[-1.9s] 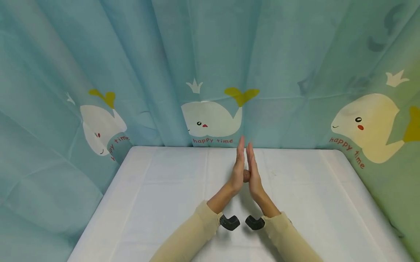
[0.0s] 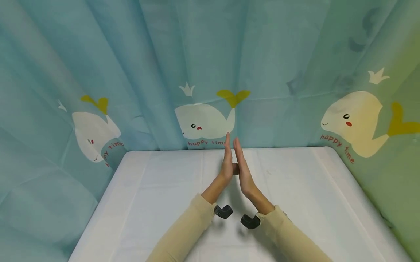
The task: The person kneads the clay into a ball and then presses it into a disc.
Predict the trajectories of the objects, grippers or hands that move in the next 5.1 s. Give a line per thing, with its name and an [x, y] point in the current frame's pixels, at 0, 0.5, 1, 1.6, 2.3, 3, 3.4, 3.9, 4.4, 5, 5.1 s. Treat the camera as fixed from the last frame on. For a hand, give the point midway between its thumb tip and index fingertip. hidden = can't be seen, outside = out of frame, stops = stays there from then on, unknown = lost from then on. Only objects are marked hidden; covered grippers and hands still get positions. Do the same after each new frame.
brown clay ball: [236, 169] [234, 169] [239, 166] [240, 168] [238, 171] [237, 176] [242, 175] [242, 175] [238, 177] [246, 173] [248, 172]
left hand: [227, 137] [226, 136] [228, 138] [233, 139] [230, 137] [230, 141] [234, 142] [232, 147] [231, 146] [240, 144] [240, 142]
right hand: [241, 145] [239, 145] [244, 139] [245, 143] [242, 148] [242, 151] [247, 147] [248, 142] [243, 145] [254, 138] [254, 139]

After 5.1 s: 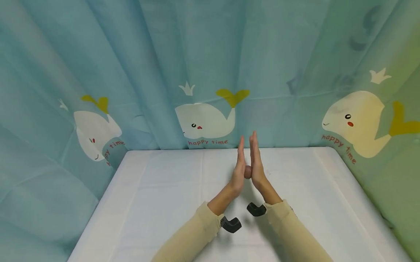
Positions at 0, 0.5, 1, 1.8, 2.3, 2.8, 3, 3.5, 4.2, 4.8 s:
brown clay ball: [248, 172] [245, 170] [237, 170] [246, 173] [241, 176] [238, 176] [243, 172] [241, 174] [242, 174] [243, 170]
left hand: [240, 141] [237, 143] [229, 136] [237, 145] [234, 147] [231, 145] [233, 147] [234, 148] [235, 146] [235, 142]
right hand: [254, 139] [251, 133] [240, 142] [251, 140] [246, 142] [242, 145] [247, 137] [245, 141] [247, 143] [250, 140]

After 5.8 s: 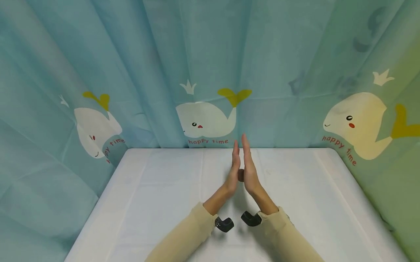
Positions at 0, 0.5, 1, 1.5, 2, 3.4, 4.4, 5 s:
brown clay ball: [241, 175] [239, 174] [239, 173] [247, 173] [248, 172] [245, 177] [244, 184] [246, 182]
left hand: [234, 146] [232, 143] [231, 137] [237, 145] [240, 146] [238, 140] [241, 147] [243, 147]
right hand: [246, 143] [245, 146] [246, 148] [252, 142] [257, 138] [253, 147] [252, 153] [254, 153]

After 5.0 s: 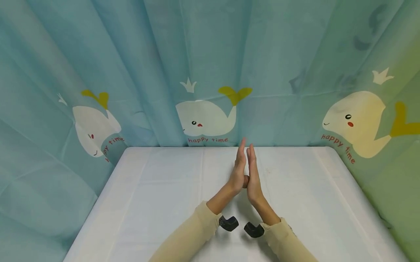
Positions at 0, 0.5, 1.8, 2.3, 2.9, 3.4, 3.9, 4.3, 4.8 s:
left hand: [244, 146] [238, 144] [243, 139] [243, 143] [241, 144] [243, 148] [243, 145] [237, 138] [238, 141]
right hand: [254, 151] [254, 146] [257, 148] [258, 145] [257, 147] [257, 143] [259, 143] [250, 151] [254, 144]

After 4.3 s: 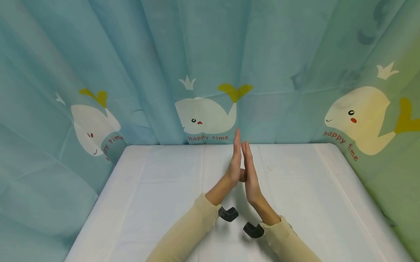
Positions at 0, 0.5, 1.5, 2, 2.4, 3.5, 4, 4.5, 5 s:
brown clay ball: [243, 175] [247, 172] [248, 172] [246, 174] [244, 174] [247, 170] [252, 167] [250, 169] [250, 173]
left hand: [238, 136] [238, 139] [240, 145] [238, 142] [235, 139] [237, 137] [240, 140] [240, 141] [244, 148]
right hand: [251, 149] [254, 143] [252, 135] [250, 143] [251, 146] [254, 141] [261, 135] [257, 137] [257, 138]

